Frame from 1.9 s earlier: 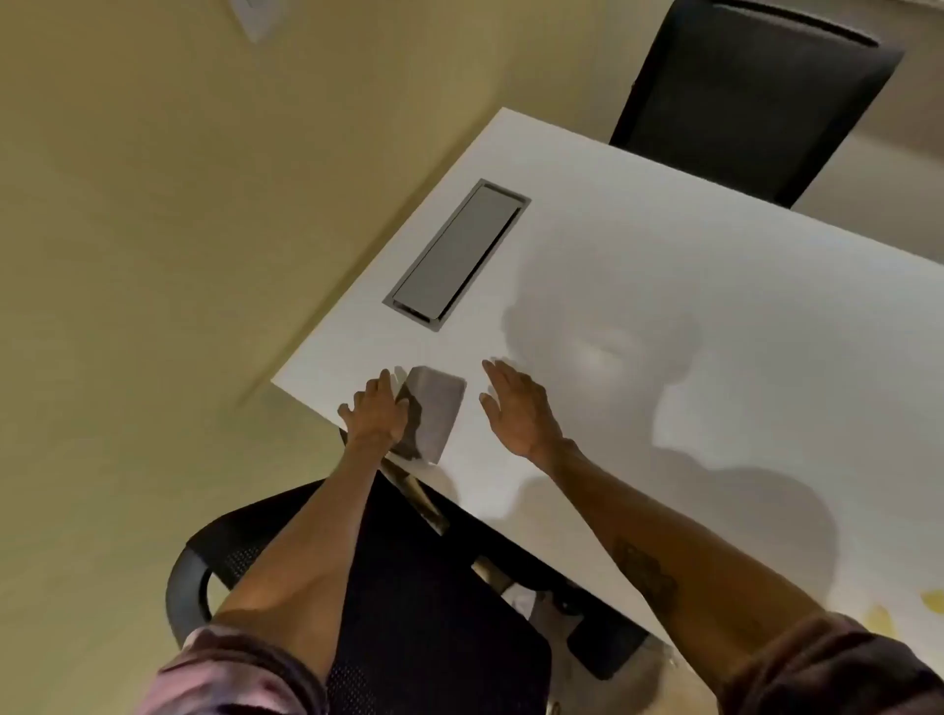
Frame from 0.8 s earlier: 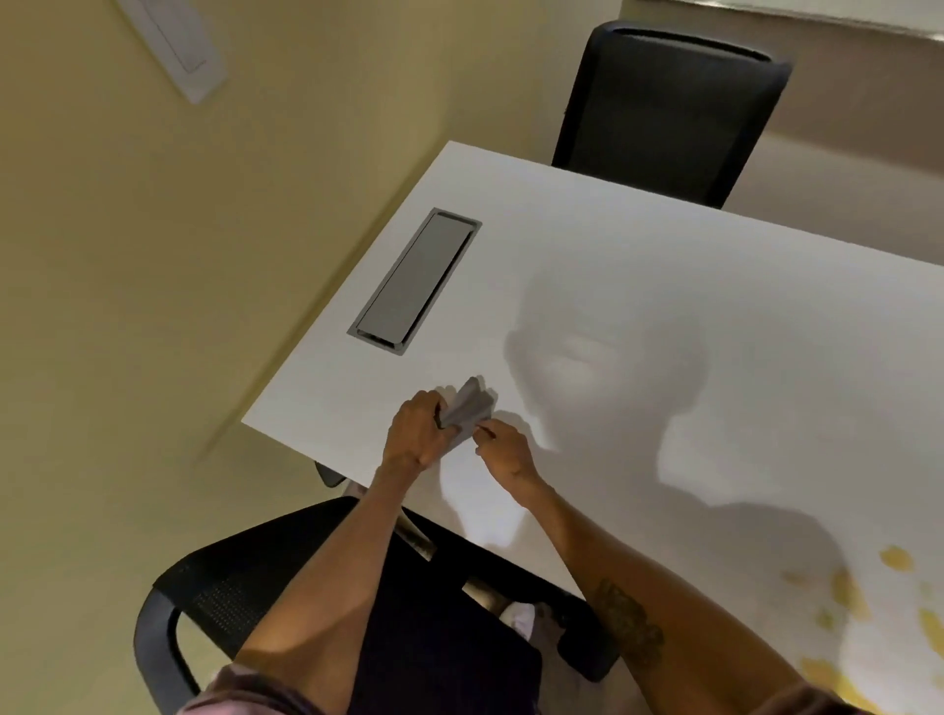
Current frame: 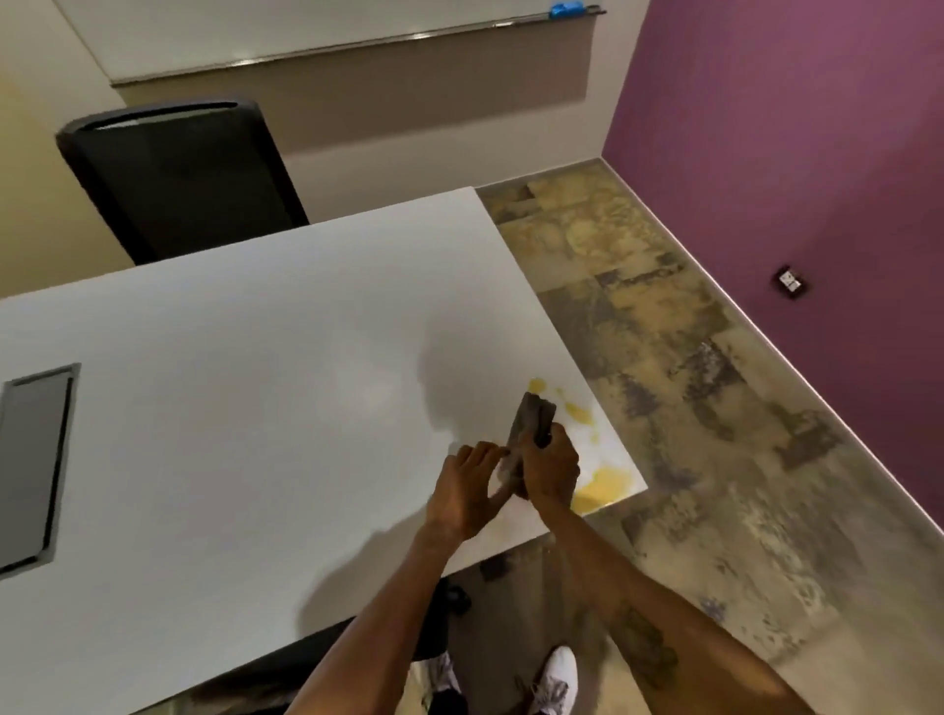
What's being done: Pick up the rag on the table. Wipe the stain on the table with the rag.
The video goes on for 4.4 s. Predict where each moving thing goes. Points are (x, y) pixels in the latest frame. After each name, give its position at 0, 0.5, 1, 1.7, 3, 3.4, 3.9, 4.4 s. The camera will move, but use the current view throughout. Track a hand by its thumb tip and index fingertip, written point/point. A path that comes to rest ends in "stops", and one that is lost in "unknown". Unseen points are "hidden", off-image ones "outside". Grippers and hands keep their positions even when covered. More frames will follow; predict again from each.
gray folded rag: (527, 431) (656, 449) (607, 460) (621, 474) (550, 366) (550, 371) (570, 447) (568, 481)
left hand: (513, 480)/(504, 461) (455, 465)/(440, 445) (432, 471)/(413, 460) (434, 442)/(417, 421) stops
right hand: (527, 428)/(532, 435) (648, 463)/(670, 459) (594, 471)/(618, 452) (586, 466)/(632, 434) (528, 361)/(533, 337) (529, 377)/(528, 346) (546, 456)/(541, 422) (557, 473)/(565, 446)

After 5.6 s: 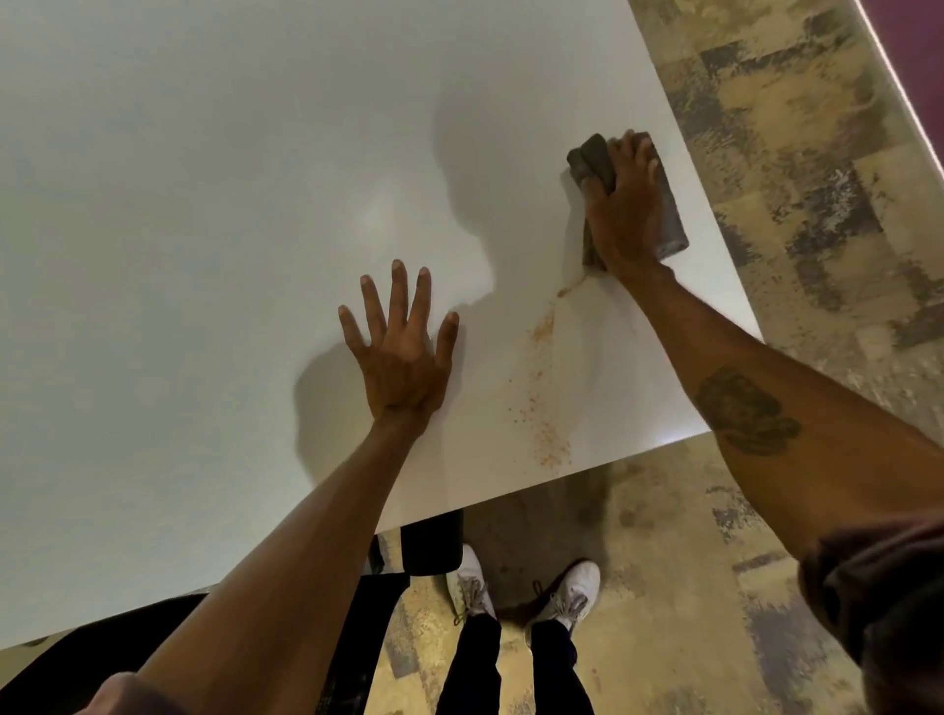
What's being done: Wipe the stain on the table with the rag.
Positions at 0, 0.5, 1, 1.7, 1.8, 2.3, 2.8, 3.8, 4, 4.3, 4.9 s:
gray folded rag: (628, 202) (582, 277) (544, 383) (539, 434) (540, 433) (557, 477) (578, 464) (729, 426) (766, 417) (815, 416) (817, 350)
left hand: (450, 316)/(417, 274) (439, 316)/(414, 274) (426, 323)/(418, 281) (432, 323)/(423, 285) (435, 325)/(426, 287) (436, 329)/(429, 297) (442, 325)/(427, 300) (445, 322)/(424, 300) (448, 323)/(422, 290) (458, 327)/(420, 290) (580, 278)/(549, 234)
right hand: (589, 172)/(613, 144) (547, 275)/(546, 227) (508, 394)/(489, 349) (514, 474)/(472, 427) (517, 467)/(477, 423) (544, 519)/(508, 497) (571, 515)/(530, 493) (708, 445)/(676, 446) (740, 442)/(709, 439) (775, 444)/(751, 431) (829, 335)/(821, 305)

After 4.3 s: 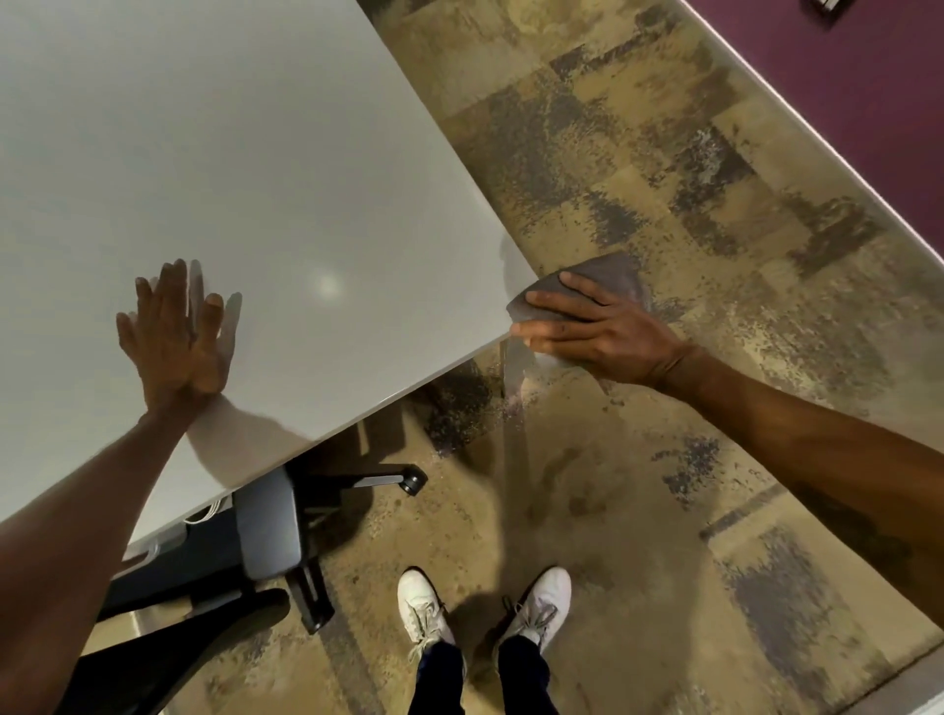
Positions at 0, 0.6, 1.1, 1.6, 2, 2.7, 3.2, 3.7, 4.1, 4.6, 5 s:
gray folded rag: (577, 305) (581, 248) (508, 151) (471, 130) (507, 171) (578, 283) (608, 325) (593, 360) (540, 360) (397, 440) (311, 504)
left hand: (210, 296)/(181, 273) (320, 226)/(302, 199) (326, 224)/(302, 200) (329, 219)/(302, 198) (331, 223)/(301, 200) (333, 224)/(312, 217) (330, 229)/(314, 212) (325, 225)/(312, 212) (329, 226)/(312, 207) (318, 225)/(312, 211) (277, 241)/(297, 239)
right hand: (549, 343)/(529, 337) (580, 228)/(571, 206) (504, 126)/(495, 125) (463, 109)/(466, 110) (495, 149)/(500, 157) (566, 263)/(547, 268) (600, 302)/(564, 302) (609, 330)/(593, 321) (557, 334)/(547, 338) (404, 402)/(396, 427) (297, 470)/(292, 477)

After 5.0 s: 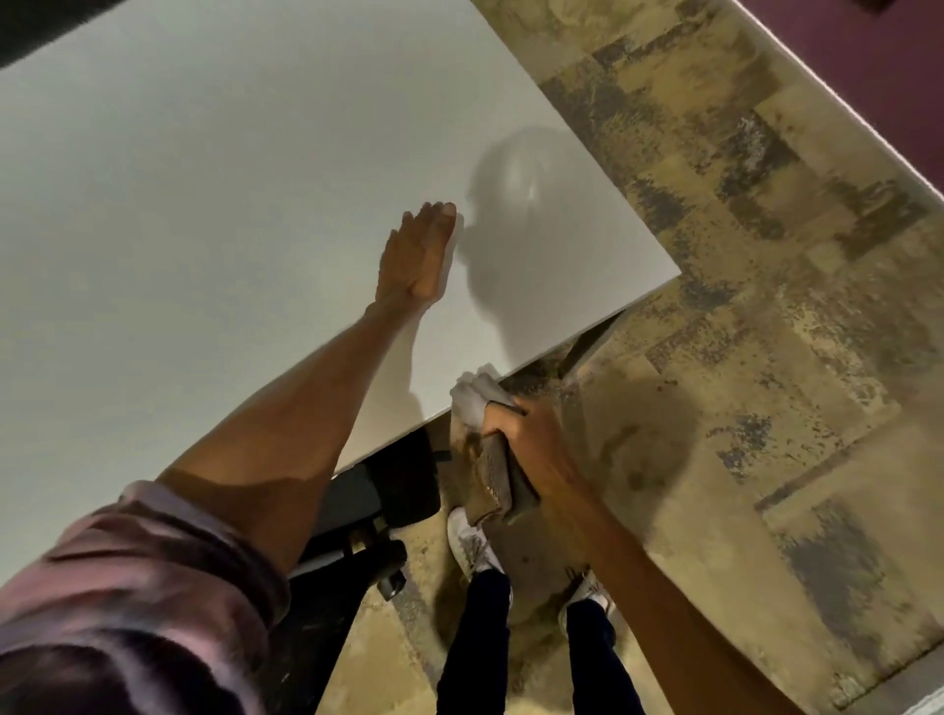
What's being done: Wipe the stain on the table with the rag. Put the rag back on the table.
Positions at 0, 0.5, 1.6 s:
gray folded rag: (491, 442) (254, 376) outside
left hand: (442, 216)/(441, 217) (119, 217)/(161, 259) outside
right hand: (478, 413)/(470, 421) (241, 335)/(242, 334) outside

